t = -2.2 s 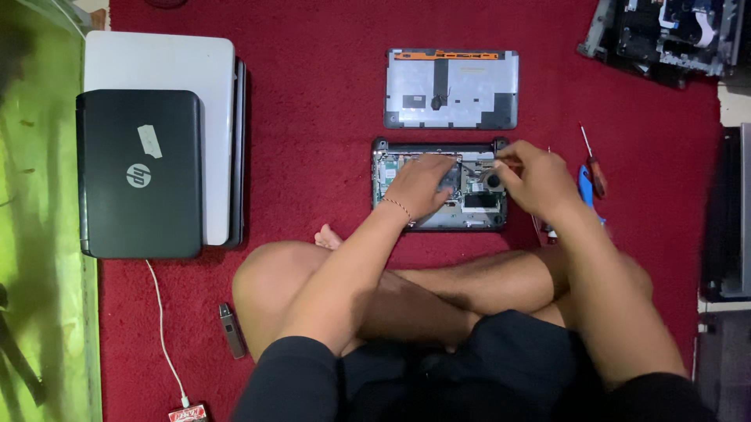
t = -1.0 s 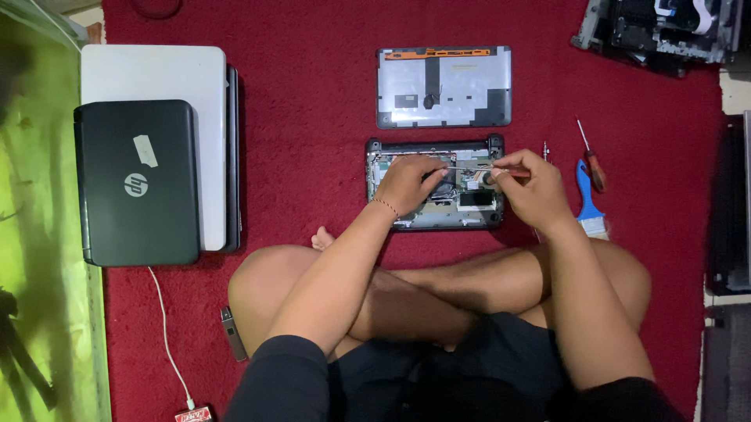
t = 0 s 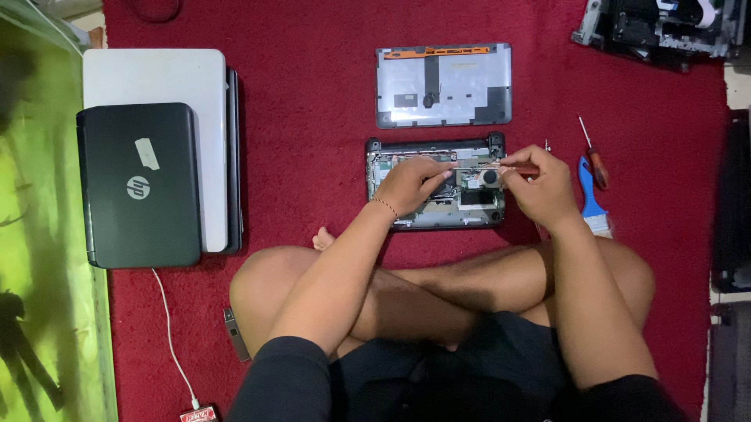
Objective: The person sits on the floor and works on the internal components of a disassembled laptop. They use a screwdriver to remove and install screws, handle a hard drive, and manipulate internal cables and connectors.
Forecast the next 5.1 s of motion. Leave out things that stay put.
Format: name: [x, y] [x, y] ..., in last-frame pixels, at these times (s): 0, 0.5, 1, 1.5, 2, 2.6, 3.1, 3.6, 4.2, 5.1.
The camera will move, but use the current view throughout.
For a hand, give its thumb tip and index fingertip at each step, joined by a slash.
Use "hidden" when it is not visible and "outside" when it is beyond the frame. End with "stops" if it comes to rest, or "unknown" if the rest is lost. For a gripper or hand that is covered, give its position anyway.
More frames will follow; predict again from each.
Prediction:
thin red-handled screwdriver: [498, 168] [498, 167] [502, 168] [495, 172] [482, 162] [477, 159] [465, 151] [460, 146] [459, 131] [465, 138]
left hand: [449, 173]/[456, 165] [450, 173]/[457, 165] [451, 172]/[459, 163] [453, 183]/[456, 166] [445, 200]/[446, 166] [445, 200]/[447, 164] [446, 200]/[450, 160] [446, 200]/[448, 158] [466, 151]/[469, 116] [471, 147]/[475, 137]
right hand: [504, 172]/[502, 161] [506, 170]/[505, 159] [509, 170]/[507, 160] [499, 178]/[499, 164] [487, 162]/[491, 155] [481, 160]/[485, 152] [465, 153]/[472, 148] [462, 148]/[476, 137] [460, 142]/[479, 132] [468, 142]/[477, 131]

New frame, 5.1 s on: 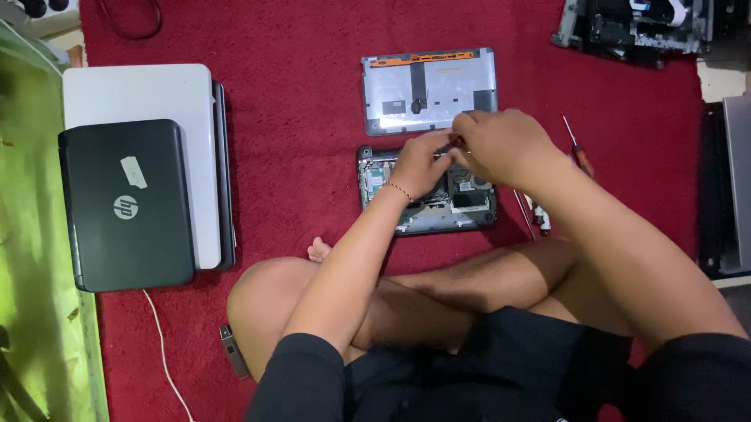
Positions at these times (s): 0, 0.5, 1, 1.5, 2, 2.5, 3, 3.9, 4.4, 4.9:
thin red-handled screwdriver: [454, 143] [454, 150] [449, 154] [454, 153] [449, 154] [448, 150] [451, 153] [453, 151] [510, 167] [501, 175]
left hand: [460, 151]/[464, 141] [464, 162]/[469, 153] [458, 166]/[462, 162] [461, 160]/[465, 148] [325, 191]/[319, 187] [336, 198]/[326, 198] [333, 180]/[330, 181] [404, 179]/[405, 168] [428, 174]/[433, 172] [430, 176]/[434, 174]
right hand: [457, 147]/[466, 136] [467, 143]/[472, 145] [470, 154]/[472, 154] [470, 157]/[477, 150] [450, 151]/[476, 152] [454, 142]/[470, 141] [458, 148]/[473, 144] [455, 142]/[469, 139] [534, 159]/[540, 158] [520, 164]/[527, 163]

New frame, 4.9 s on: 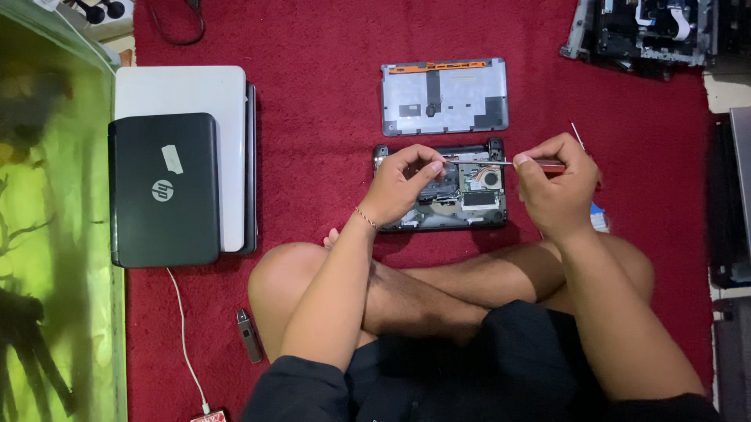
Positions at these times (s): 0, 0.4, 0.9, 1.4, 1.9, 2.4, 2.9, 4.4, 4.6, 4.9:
thin red-handled screwdriver: [507, 164] [504, 167] [518, 172] [485, 191] [479, 191] [477, 191] [478, 190] [466, 184] stops
left hand: [441, 163]/[444, 162] [443, 168]/[446, 165] [446, 170]/[449, 159] [448, 209]/[444, 199] [442, 194]/[437, 189] [444, 196]/[442, 189] [446, 199]/[444, 196] [463, 194]/[471, 142] stops
right hand: [525, 153]/[530, 153] [519, 162]/[524, 158] [531, 168]/[538, 162] [495, 187]/[502, 183] [485, 189]/[491, 185] [483, 188]/[490, 185] [483, 189]/[489, 185] [465, 187]/[481, 178] [478, 184]/[485, 178] [478, 191]/[479, 178]

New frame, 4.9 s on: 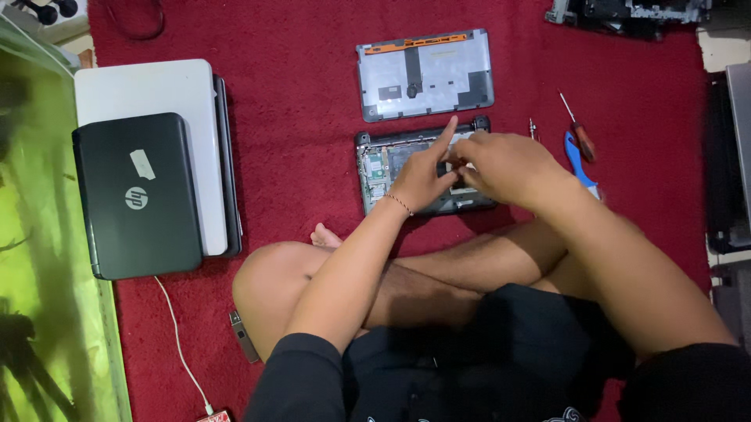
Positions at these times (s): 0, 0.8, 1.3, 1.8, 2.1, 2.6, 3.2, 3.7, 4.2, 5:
thin red-handled screwdriver: [452, 166] [452, 167] [450, 166] [455, 168] [453, 166] [452, 168] [452, 173] [457, 168] [470, 167] [484, 154]
left hand: [453, 176]/[457, 118] [453, 179]/[459, 129] [460, 180]/[460, 129] [459, 180]/[461, 133] [461, 178]/[461, 139] [459, 175]/[466, 154] [462, 177]/[466, 166] [368, 147]/[369, 142] [329, 174]/[323, 172] [359, 150]/[358, 140]
right hand: [462, 174]/[463, 160] [467, 165]/[472, 162] [464, 158]/[477, 158] [467, 171]/[465, 155] [453, 177]/[458, 148] [465, 173]/[468, 159] [467, 168]/[475, 169] [462, 165]/[467, 163] [475, 170]/[490, 166] [491, 155]/[494, 147]

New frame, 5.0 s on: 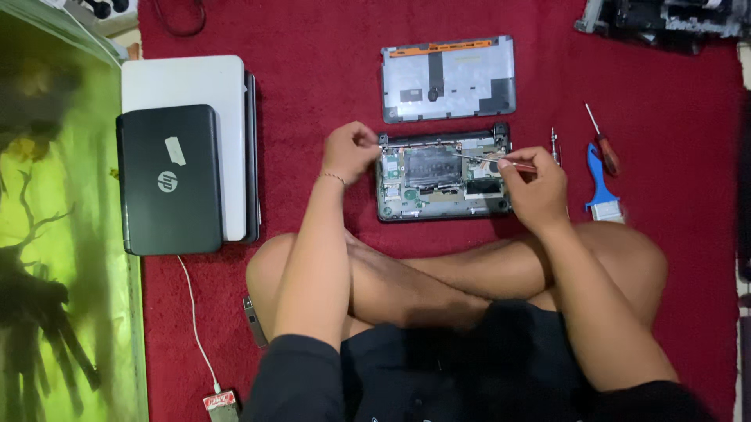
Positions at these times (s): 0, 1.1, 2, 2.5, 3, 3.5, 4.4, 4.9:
thin red-handled screwdriver: [499, 162] [480, 151] [448, 153] [409, 161] [406, 160] [403, 166] [388, 160] [386, 159]
left hand: [376, 152]/[376, 141] [423, 136]/[427, 140] [379, 176]/[366, 145] [394, 177]/[365, 130] [394, 177]/[367, 131] [391, 177]/[369, 131] [399, 176]/[390, 132] [405, 167]/[411, 148]
right hand: [506, 163]/[510, 156] [490, 149]/[498, 144] [440, 160]/[445, 146] [413, 164]/[419, 160] [413, 162]/[419, 161] [410, 171]/[413, 167] [400, 159]/[412, 154] [404, 153]/[415, 153]

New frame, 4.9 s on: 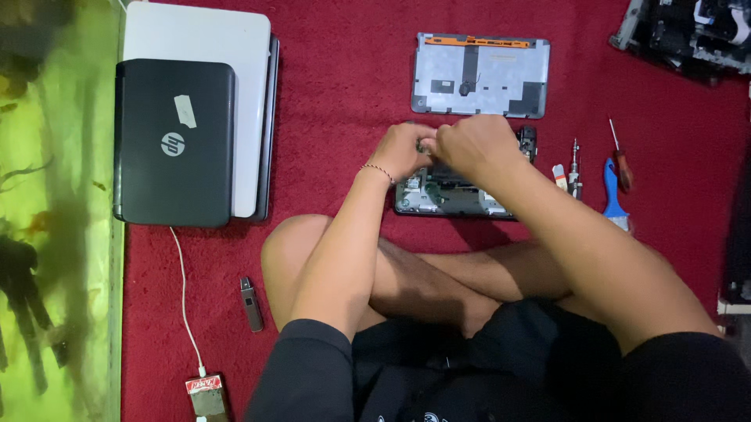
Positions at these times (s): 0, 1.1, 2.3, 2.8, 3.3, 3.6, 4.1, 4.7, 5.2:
thin red-handled screwdriver: [428, 145] [432, 145] [501, 145] [536, 157] [540, 165] stops
left hand: [435, 156]/[443, 138] [404, 156]/[404, 129] [408, 170]/[410, 170] [408, 174]/[403, 175] [406, 169]/[401, 174] [404, 172]/[405, 173] [404, 174]/[404, 173] [405, 170]/[403, 173] [409, 177]/[407, 175]
right hand: [446, 142]/[455, 143] [444, 145]/[452, 145] [503, 152]/[495, 136] [540, 171]/[544, 168] [425, 186]/[426, 183] [419, 180]/[421, 179] [418, 177]/[422, 178] [418, 169]/[419, 173] [422, 179]/[422, 171]

